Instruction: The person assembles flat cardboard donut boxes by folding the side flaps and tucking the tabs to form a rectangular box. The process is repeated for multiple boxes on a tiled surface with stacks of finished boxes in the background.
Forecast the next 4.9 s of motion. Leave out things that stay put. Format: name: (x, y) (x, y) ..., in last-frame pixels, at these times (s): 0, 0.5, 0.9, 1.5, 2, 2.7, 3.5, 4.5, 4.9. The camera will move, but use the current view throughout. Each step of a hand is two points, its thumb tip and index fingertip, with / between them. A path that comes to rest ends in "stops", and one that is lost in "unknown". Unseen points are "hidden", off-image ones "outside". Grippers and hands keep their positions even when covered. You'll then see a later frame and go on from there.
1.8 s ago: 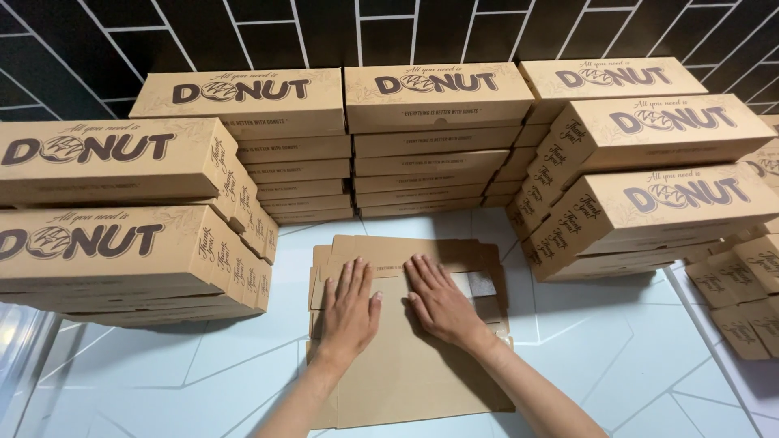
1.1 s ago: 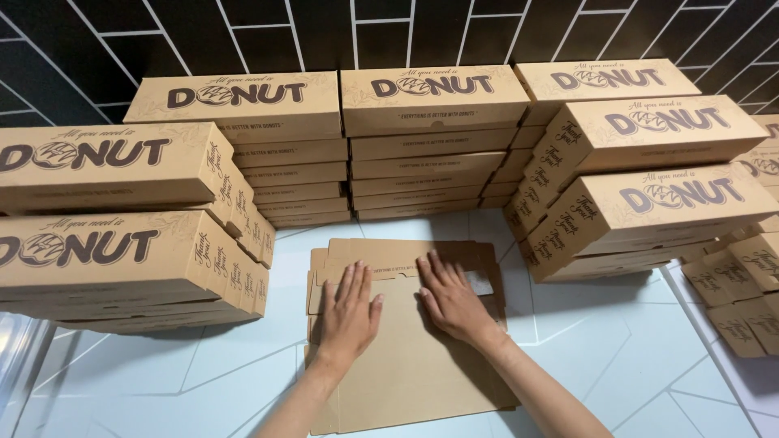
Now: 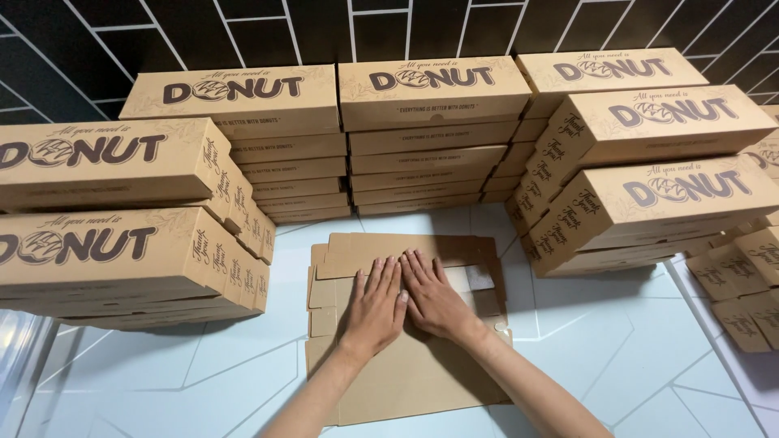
flat cardboard donut box blank: (409, 331) (409, 332) (409, 333) (403, 329) (406, 310) stops
left hand: (406, 296)/(398, 267) (386, 290)/(365, 264) (355, 289)/(342, 263) (398, 365)/(400, 325) (406, 330)/(395, 307) (388, 308)/(385, 271) (386, 301)/(379, 271) (377, 302)/(374, 271) (371, 304)/(358, 272)
right hand: (402, 296)/(402, 261) (415, 284)/(429, 259) (430, 284)/(435, 253) (424, 262)/(413, 246) (440, 275)/(435, 261) (393, 305)/(396, 271) (411, 299)/(417, 264) (414, 299)/(412, 265) (422, 294)/(433, 258)

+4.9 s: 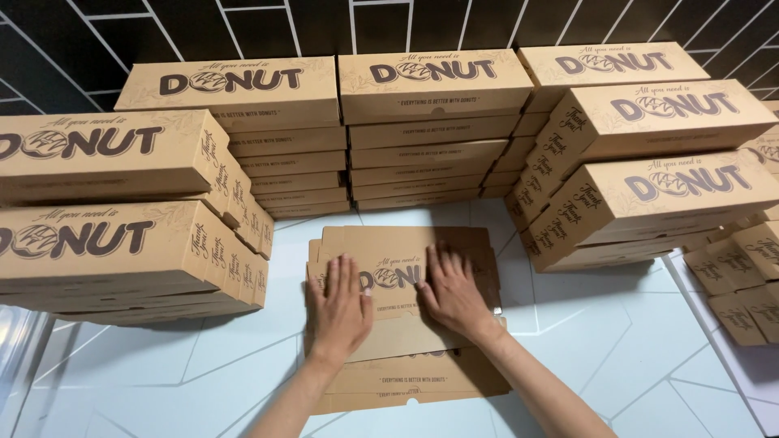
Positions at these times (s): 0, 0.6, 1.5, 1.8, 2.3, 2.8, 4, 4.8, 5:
flat cardboard donut box blank: (404, 298) (402, 294) (398, 280) (396, 270) stops
left hand: (368, 292)/(355, 261) (343, 297)/(330, 267) (400, 341)/(379, 338) (396, 315)/(385, 323) (392, 318)/(387, 306) (399, 351)/(386, 311) (411, 357)/(403, 316) (365, 346)/(355, 309) (361, 341)/(351, 303)
right hand: (419, 283)/(430, 247) (439, 318)/(442, 251) (452, 239)/(453, 221) (428, 322)/(420, 302) (430, 321)/(418, 300) (419, 348)/(414, 307) (409, 358)/(406, 315) (432, 341)/(436, 300) (436, 333)/(445, 292)

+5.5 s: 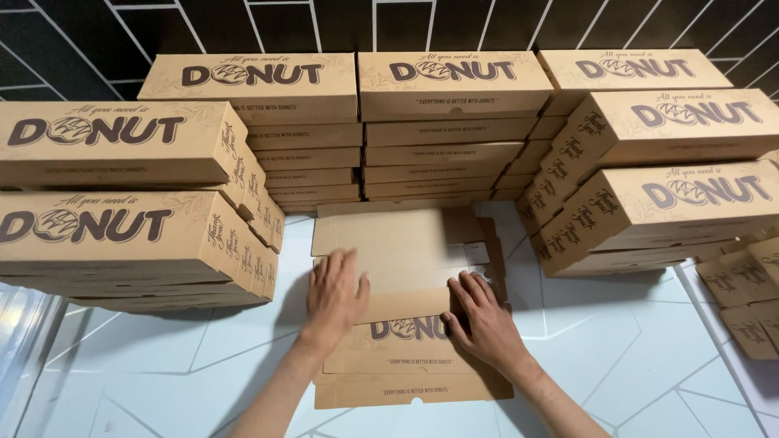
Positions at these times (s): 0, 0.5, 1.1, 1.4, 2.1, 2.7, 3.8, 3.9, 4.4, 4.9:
flat cardboard donut box blank: (403, 264) (407, 261) (400, 244) (400, 241) (399, 243) (398, 241) (399, 241) (399, 242) stops
left hand: (363, 275)/(350, 252) (333, 223)/(320, 216) (337, 236)/(320, 207) (414, 304)/(409, 272) (400, 308)/(394, 270) (337, 298)/(335, 259) (377, 268)/(355, 243) (392, 274)/(378, 246) (361, 271)/(348, 246) (373, 278)/(372, 253)
right hand: (445, 315)/(452, 279) (448, 314)/(454, 280) (442, 296)/(451, 263) (429, 293)/(434, 258) (427, 298)/(427, 261) (466, 278)/(471, 264) (423, 276)/(432, 238) (419, 279)/(430, 241) (449, 266)/(462, 240) (420, 294)/(418, 259)

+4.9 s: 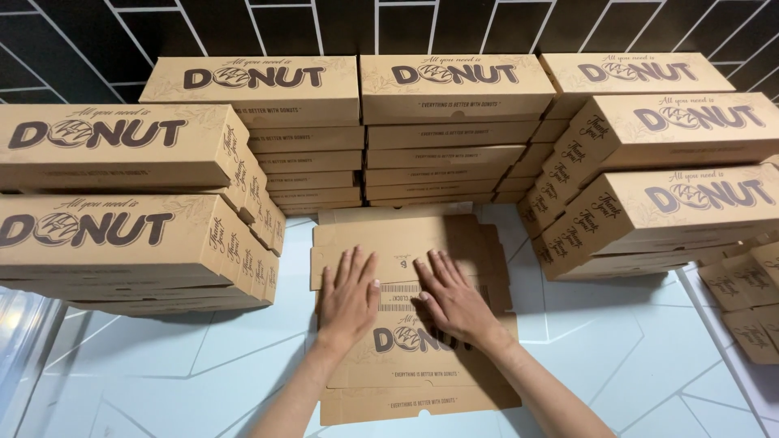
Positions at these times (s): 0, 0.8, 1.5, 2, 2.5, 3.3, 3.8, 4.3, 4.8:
flat cardboard donut box blank: (399, 249) (398, 250) (393, 250) (395, 250) (393, 246) (404, 266) (404, 288) (395, 303) (394, 295)
left hand: (374, 280)/(373, 255) (379, 289)/(373, 256) (375, 289)/(369, 257) (379, 292)/(382, 267) (341, 276)/(323, 257) (393, 331)/(378, 302) (405, 301)/(392, 271) (411, 275)/(399, 254) (436, 248)/(434, 217)
right hand: (422, 296)/(419, 261) (439, 281)/(455, 253) (437, 285)/(454, 254) (414, 301)/(415, 265) (458, 264)/(474, 247) (515, 298)/(494, 291) (463, 223)/(463, 213) (455, 218)/(458, 213) (445, 235)/(444, 214)

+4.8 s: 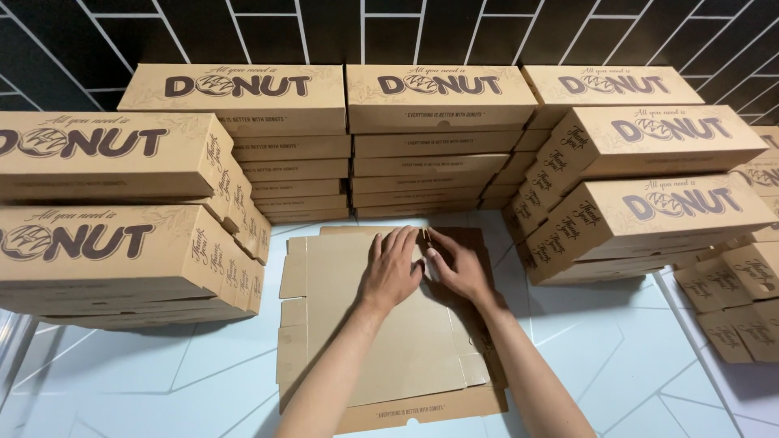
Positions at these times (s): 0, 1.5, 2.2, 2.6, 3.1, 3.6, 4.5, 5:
flat cardboard donut box blank: (377, 314) (379, 316) (379, 317) (379, 316) (379, 317) (374, 298) stops
left hand: (420, 265)/(417, 233) (422, 264)/(425, 235) (423, 263)/(421, 236) (423, 263)/(421, 240) (424, 262)/(420, 249) (409, 262)/(406, 235) (404, 266)/(416, 243) (406, 270)/(419, 243)
right hand: (429, 252)/(427, 230) (431, 253)/(428, 243) (430, 253)/(426, 237) (428, 256)/(429, 231) (428, 254)/(427, 239) (444, 241)/(443, 233) (427, 257)/(418, 255) (429, 259)/(421, 271)

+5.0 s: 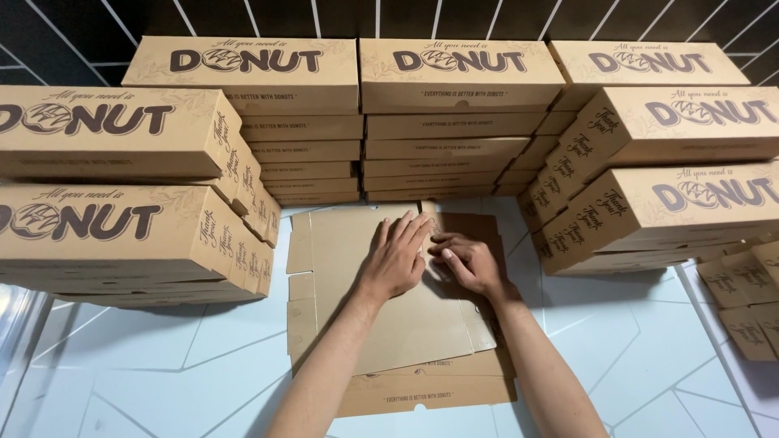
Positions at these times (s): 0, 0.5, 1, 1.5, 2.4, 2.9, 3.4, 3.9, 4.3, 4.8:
flat cardboard donut box blank: (386, 285) (386, 284) (387, 285) (389, 289) (377, 273) (372, 270) (366, 270) stops
left hand: (417, 258)/(431, 231) (421, 259)/(433, 231) (427, 261)/(436, 234) (400, 239)/(387, 215) (380, 210)/(378, 204) (429, 277)/(426, 255) (419, 286)/(422, 249) (420, 283)/(422, 259) stops
right hand: (441, 247)/(433, 260) (440, 248)/(434, 259) (445, 245)/(434, 256) (453, 265)/(459, 253) (440, 265)/(438, 231) (443, 256)/(456, 236) (436, 273)/(436, 238) (433, 275)/(428, 246) (432, 277)/(425, 253) (446, 240)/(454, 220)

